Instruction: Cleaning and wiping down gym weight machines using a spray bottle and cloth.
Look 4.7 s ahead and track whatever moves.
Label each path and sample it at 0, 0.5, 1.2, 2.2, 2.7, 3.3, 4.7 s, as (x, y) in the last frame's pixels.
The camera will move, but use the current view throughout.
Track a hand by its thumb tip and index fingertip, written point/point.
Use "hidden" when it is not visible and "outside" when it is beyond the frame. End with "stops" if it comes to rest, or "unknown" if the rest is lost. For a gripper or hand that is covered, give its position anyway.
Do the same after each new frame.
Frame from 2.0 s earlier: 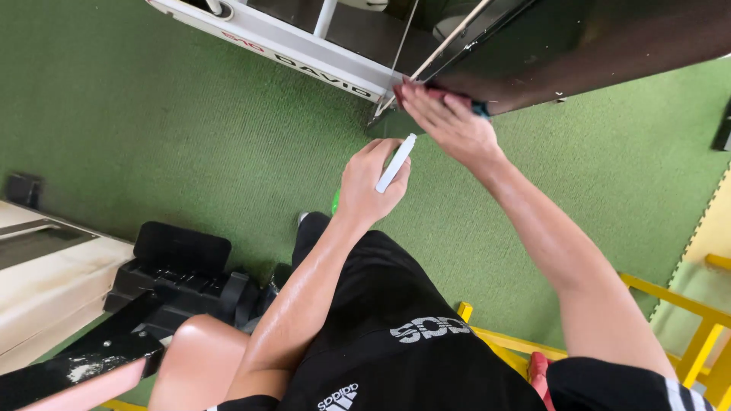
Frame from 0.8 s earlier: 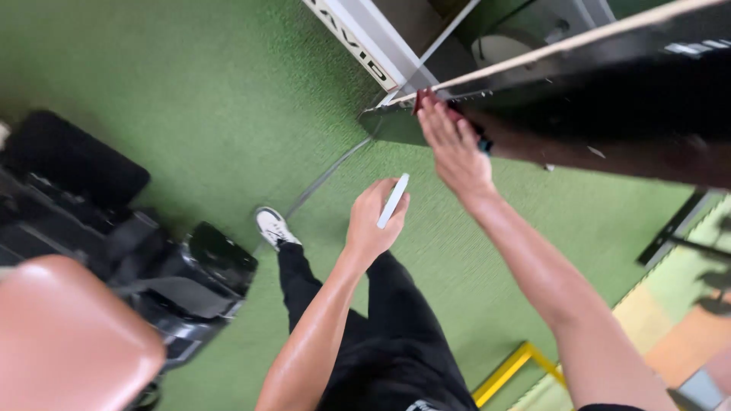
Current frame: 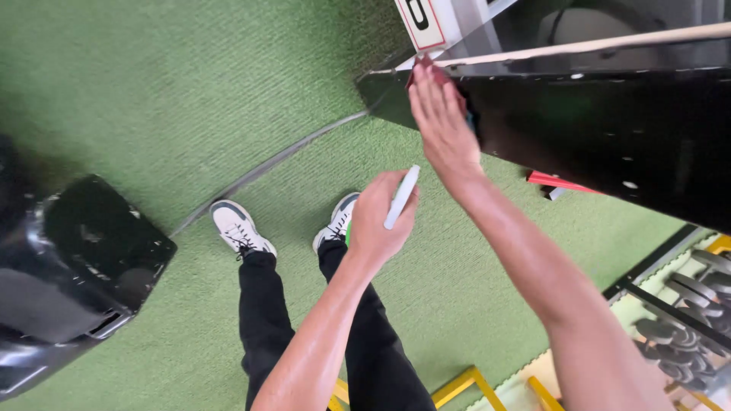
green spray bottle with white trigger head: (393, 207) (371, 198) (360, 162) (363, 182) (368, 187) (359, 283) hidden
red, grey and teal cleaning cloth: (442, 90) (448, 105) (411, 107) (437, 66) (498, 55) (651, 74) outside
left hand: (418, 189)/(412, 173) (390, 180)/(385, 168) (372, 146)/(367, 138) (385, 162)/(379, 148) (398, 169)/(390, 144) (423, 267)/(407, 212) unknown
right hand: (440, 118)/(422, 75) (442, 132)/(430, 91) (403, 126)/(394, 99) (416, 86)/(420, 61) (461, 84)/(471, 53) (572, 95)/(604, 36) (723, 114)/outside

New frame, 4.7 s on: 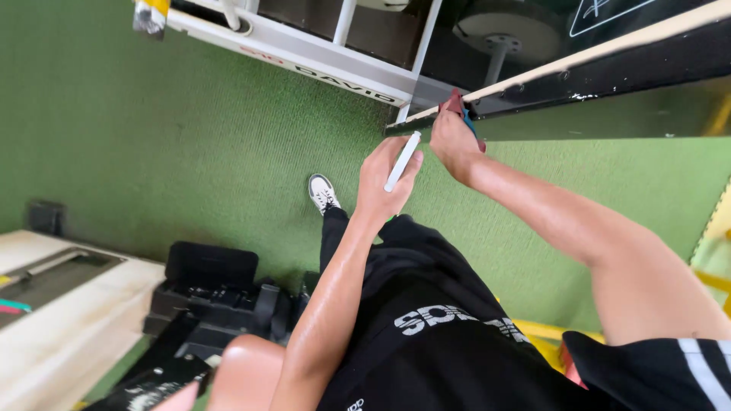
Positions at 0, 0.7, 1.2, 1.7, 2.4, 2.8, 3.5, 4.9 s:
green spray bottle with white trigger head: (397, 171) (399, 144) (403, 121) (394, 111) (408, 110) (394, 45) (390, 10) (384, 30)
red, grey and teal cleaning cloth: (460, 114) (498, 113) (509, 98) (521, 33) (478, 94) outside (565, 11) outside
left hand: (419, 153)/(415, 140) (427, 141)/(428, 129) (434, 108)/(437, 96) (424, 99)/(430, 77) (437, 91)/(434, 76) (423, 40)/(433, 17) (421, 6)/outside (405, 25)/(411, 12)
right hand: (463, 135)/(452, 114) (485, 147)/(486, 103) (490, 129)/(496, 73) (484, 80)/(504, 18) (472, 126)/(473, 85) (523, 11)/outside outside (466, 5)/outside

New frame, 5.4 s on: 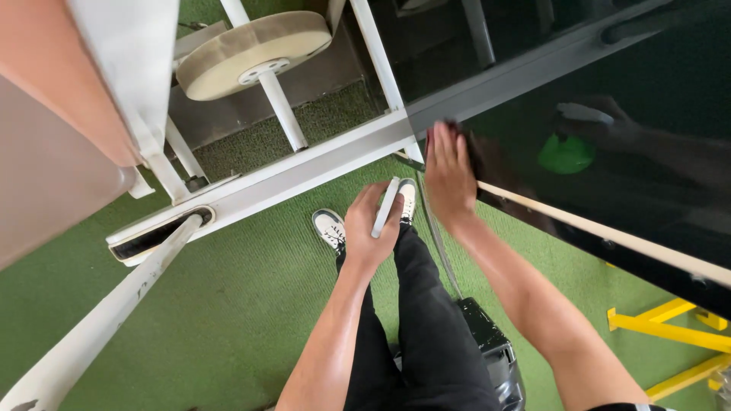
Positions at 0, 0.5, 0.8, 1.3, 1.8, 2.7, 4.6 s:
green spray bottle with white trigger head: (384, 212) (362, 216) (348, 220) (325, 231) (309, 249) (281, 259) (252, 193)
red, grey and teal cleaning cloth: (448, 134) (413, 128) (389, 133) (298, 180) (348, 154) (300, 179) (206, 120)
left hand: (398, 199)/(392, 187) (377, 201)/(371, 191) (361, 203)/(354, 196) (329, 210)/(324, 205) (305, 226)/(303, 225) (279, 239)/(274, 235) (250, 182)/(239, 168)
right hand: (436, 169)/(434, 138) (401, 147)/(401, 124) (391, 151)/(389, 127) (309, 194)/(287, 180) (311, 156)/(325, 155) (302, 193)/(299, 171) (231, 115)/(210, 115)

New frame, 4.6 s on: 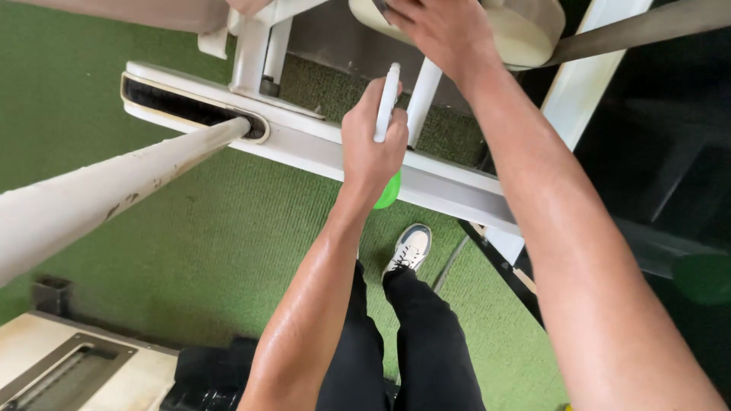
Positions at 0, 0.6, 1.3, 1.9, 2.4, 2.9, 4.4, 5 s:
green spray bottle with white trigger head: (385, 128) (408, 135) (395, 155) (375, 204) (336, 256) (287, 356) hidden hidden
red, grey and teal cleaning cloth: (388, 9) (420, 17) (512, 10) (420, 153) (375, 149) (363, 209) hidden outside
left hand: (397, 114)/(399, 88) (423, 118)/(423, 89) (404, 147)/(403, 116) (384, 191)/(381, 165) (341, 244)/(338, 219) (292, 333)/(282, 295) unknown
right hand: (418, 27)/(396, 8) (429, 14)/(435, 11) (460, 27)/(448, 18) (433, 170)/(423, 142) (381, 182)/(355, 148) (370, 208)/(364, 186) unknown

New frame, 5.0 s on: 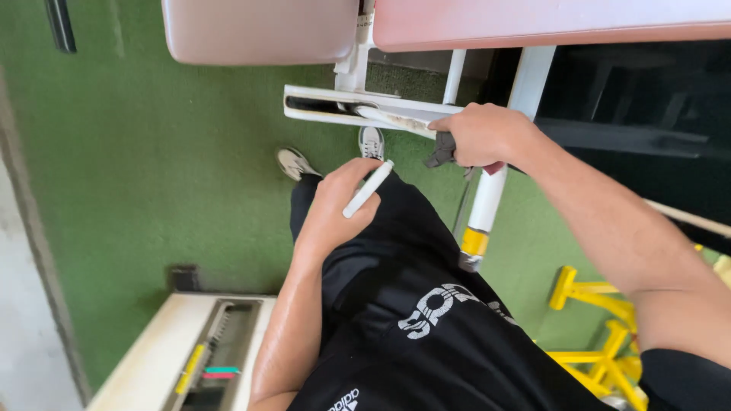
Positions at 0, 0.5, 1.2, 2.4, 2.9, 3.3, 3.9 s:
green spray bottle with white trigger head: (363, 194) (275, 150) (326, 129) (275, 133) (258, 121) stops
red, grey and teal cleaning cloth: (455, 150) (414, 132) (409, 128) (297, 97) (331, 87) (333, 92) (324, 94)
left hand: (371, 193)/(379, 162) (291, 154)/(312, 133) (339, 134)/(350, 116) (284, 128)/(283, 111) (269, 119)/(271, 101) stops
right hand: (468, 157)/(435, 132) (426, 136)/(428, 131) (394, 132)/(398, 117) (278, 96)/(292, 82) (318, 87)/(334, 99) (287, 80)/(298, 75) (305, 97)/(312, 84)

